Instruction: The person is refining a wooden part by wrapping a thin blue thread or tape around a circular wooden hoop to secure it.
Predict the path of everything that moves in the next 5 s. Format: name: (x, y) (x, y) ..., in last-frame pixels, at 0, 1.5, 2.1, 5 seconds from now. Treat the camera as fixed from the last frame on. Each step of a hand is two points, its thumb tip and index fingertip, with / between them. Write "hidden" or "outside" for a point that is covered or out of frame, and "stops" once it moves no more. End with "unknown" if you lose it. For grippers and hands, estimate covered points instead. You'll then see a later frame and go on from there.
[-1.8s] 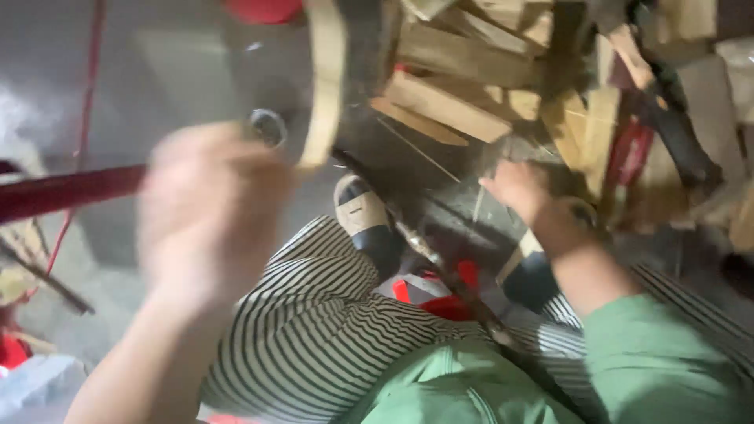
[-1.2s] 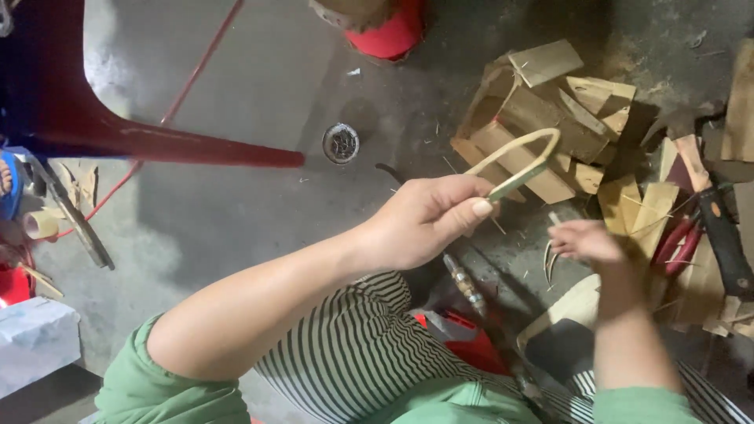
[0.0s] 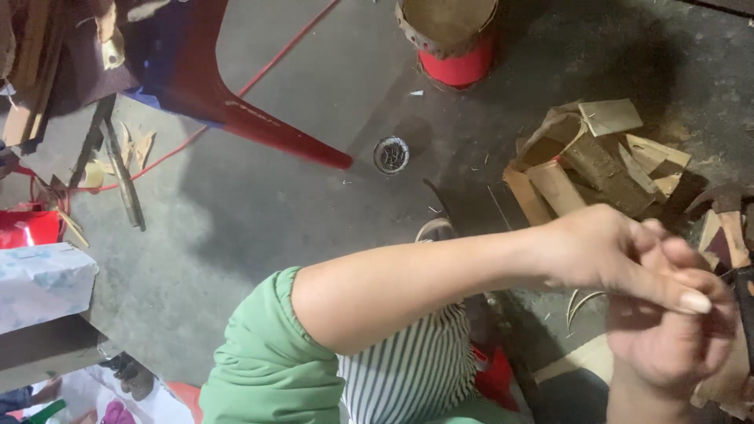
pale wooden hoop with tape: hidden (336, 360) (331, 371) (442, 143)
left hand: (690, 305)/(656, 300) (380, 351)/(371, 356) (366, 360)/(367, 362) (441, 229)/(461, 215)
right hand: (688, 290)/(685, 289) (670, 263)/(658, 255) (667, 258)/(657, 252) unknown

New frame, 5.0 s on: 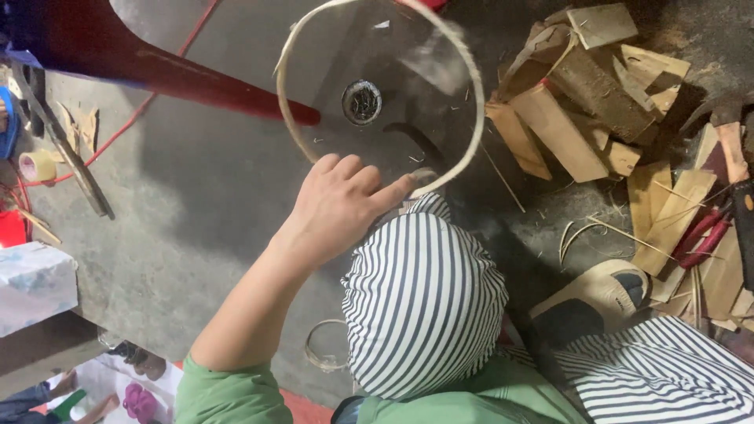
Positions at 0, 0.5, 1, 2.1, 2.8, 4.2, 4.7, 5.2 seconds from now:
pale wooden hoop with tape: (379, 97) (306, 209) (424, 129) (615, 228) (628, 222) (697, 190) (698, 142) (695, 90)
blue-purple thread: hidden hidden (426, 189) (640, 209) (649, 191) hidden (677, 164) (709, 172)
left hand: (394, 192)/(412, 174) (344, 230)/(338, 227) (412, 207)/(431, 188) (595, 207)/(644, 192) (615, 199)/(645, 180) (628, 203)/(683, 185) (648, 170)/(638, 181) (674, 191)/(679, 181)

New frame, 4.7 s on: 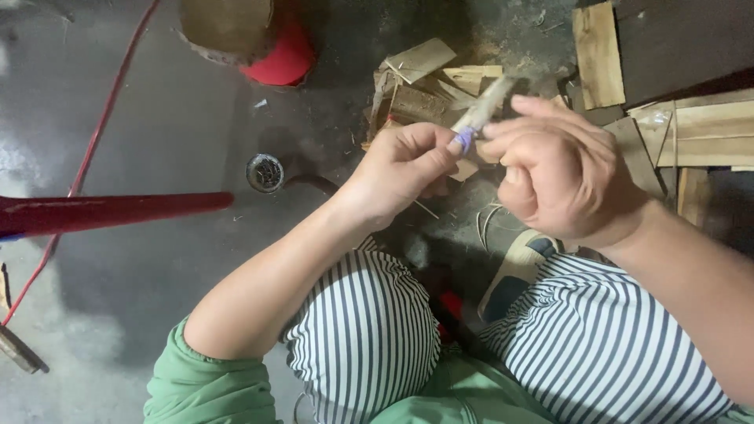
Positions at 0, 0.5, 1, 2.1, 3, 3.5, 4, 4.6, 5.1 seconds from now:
pale wooden hoop with tape: (477, 118) (443, 88) (512, 100) (525, 107) (551, 108) (538, 83) (531, 82) (522, 95) (524, 105)
blue-purple thread: (464, 140) (484, 138) (526, 138) (557, 160) (548, 148) (551, 136) (561, 142) (558, 161) (556, 172)
left hand: (457, 150)/(458, 160) (471, 161)/(473, 151) (507, 159)/(511, 158) (525, 178)/(533, 171) (525, 169)/(528, 158) (529, 156)/(539, 146) (533, 161)/(543, 153) (526, 179)/(539, 162) (526, 187)/(540, 169)
right hand: (498, 152)/(511, 151) (511, 121)/(513, 141) (548, 143)/(559, 129) (592, 176)/(585, 158) (580, 151)/(575, 147) (612, 149)/(618, 142) (601, 158)/(602, 143) (588, 158)/(585, 146) (579, 171)/(561, 151)

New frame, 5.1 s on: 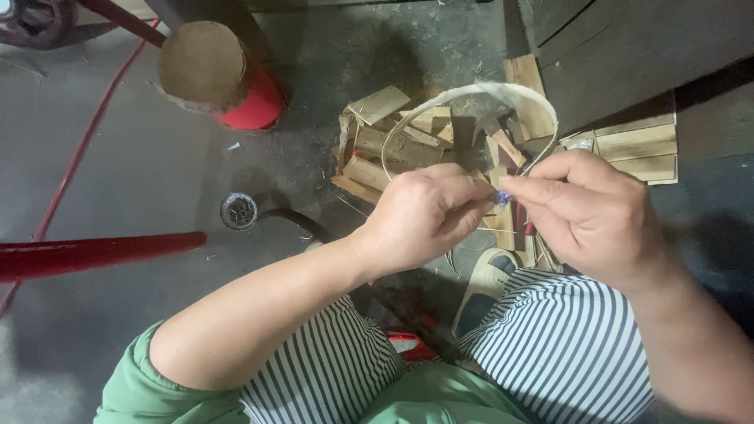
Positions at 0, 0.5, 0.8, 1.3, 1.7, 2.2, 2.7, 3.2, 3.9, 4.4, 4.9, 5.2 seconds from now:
pale wooden hoop with tape: (470, 141) (468, 152) (465, 150) (491, 168) (465, 144) (493, 149) (468, 128) (510, 76) (488, 77) (447, 90) (470, 120) (469, 100)
blue-purple thread: (502, 197) (503, 203) (494, 187) (498, 185) (491, 174) (497, 174) (502, 189) (503, 182) (508, 190) (499, 168) (507, 182) (513, 179)
left hand: (479, 210)/(488, 194) (476, 213)/(487, 202) (471, 198)/(479, 186) (480, 195)/(487, 198) (470, 189)/(476, 180) (475, 186)/(480, 184) (479, 200)/(485, 189) (482, 194)/(494, 184) (482, 198)/(486, 187) (470, 176)/(477, 164) (479, 200)/(481, 190) (477, 197)/(484, 182)
right hand: (522, 195)/(504, 179) (523, 192)/(519, 187) (506, 195)/(513, 180) (514, 209)/(511, 195) (504, 207)/(524, 186) (526, 193)/(528, 188) (529, 191)/(539, 182) (511, 204)/(500, 173) (526, 215)/(515, 180) (520, 190)/(512, 176) (562, 210)/(512, 174) (529, 195)/(536, 148)

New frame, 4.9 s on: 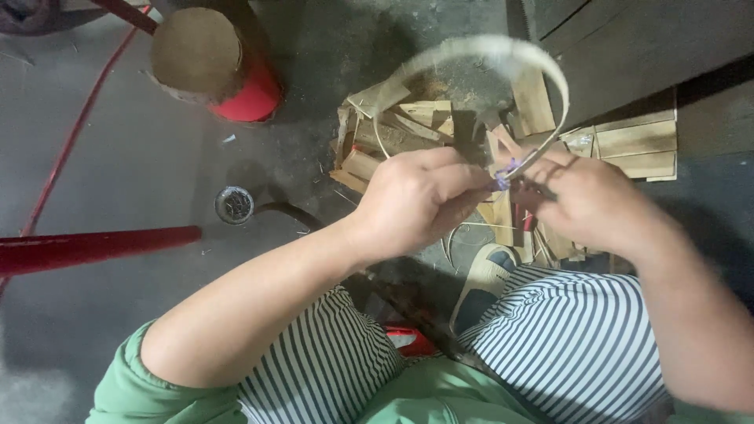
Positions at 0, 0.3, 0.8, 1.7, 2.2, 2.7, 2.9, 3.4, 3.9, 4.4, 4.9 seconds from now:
pale wooden hoop with tape: (470, 112) (468, 91) (478, 121) (454, 135) (497, 136) (512, 173) (449, 146) (445, 148) (497, 153) (538, 197) (458, 149)
blue-purple thread: (505, 175) (512, 172) (484, 162) (512, 172) (489, 190) (490, 176) (488, 175) (482, 172) (477, 170) (514, 177) (484, 171)
left hand: (478, 193)/(480, 183) (476, 190)/(484, 174) (467, 169)/(467, 159) (478, 193)/(504, 169) (467, 174)/(480, 138) (479, 187)/(490, 170) (470, 194)/(482, 162) (491, 194)/(499, 181) (463, 158)/(468, 153) (496, 199)/(507, 192) (457, 189)/(489, 156)
right hand: (559, 203)/(509, 167) (528, 188)/(535, 140) (526, 218)/(519, 214) (539, 175)/(534, 165) (511, 222)/(506, 218) (479, 180)/(489, 129) (491, 237)/(502, 229) (513, 182)/(497, 168) (484, 229)/(472, 236) (530, 121)/(521, 129) (527, 209)/(518, 215)

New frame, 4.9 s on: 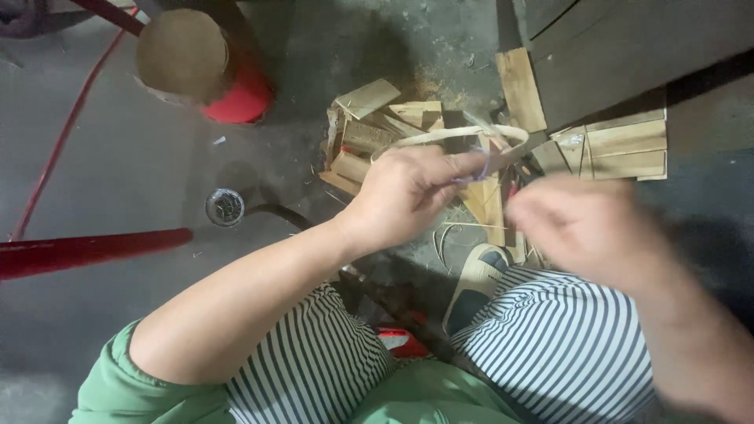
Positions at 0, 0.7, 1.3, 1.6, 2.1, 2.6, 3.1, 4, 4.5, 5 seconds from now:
pale wooden hoop with tape: (454, 151) (447, 160) (459, 177) (456, 183) (483, 175) (507, 184) (511, 188) (490, 201) (508, 214) (504, 262)
blue-purple thread: (481, 172) (485, 181) (489, 206) (487, 225) (489, 190) (477, 167) (459, 139) (484, 215) (491, 210) (491, 270)
left hand: (453, 191)/(484, 157) (474, 194)/(479, 180) (471, 216)/(477, 205) (474, 230)/(491, 219) (463, 191)/(473, 185) (480, 172)/(482, 168) (471, 183)/(488, 173) (474, 185)/(490, 174) (479, 212)/(499, 202) (480, 252)/(506, 253)
right hand: (523, 210)/(515, 216) (484, 208)/(493, 142) (503, 221)/(483, 183) (500, 232)/(491, 220) (503, 197)/(512, 206) (485, 181)/(490, 214) (490, 215)/(482, 229) (510, 245)/(508, 246) (527, 173)/(496, 167) (486, 281)/(469, 288)

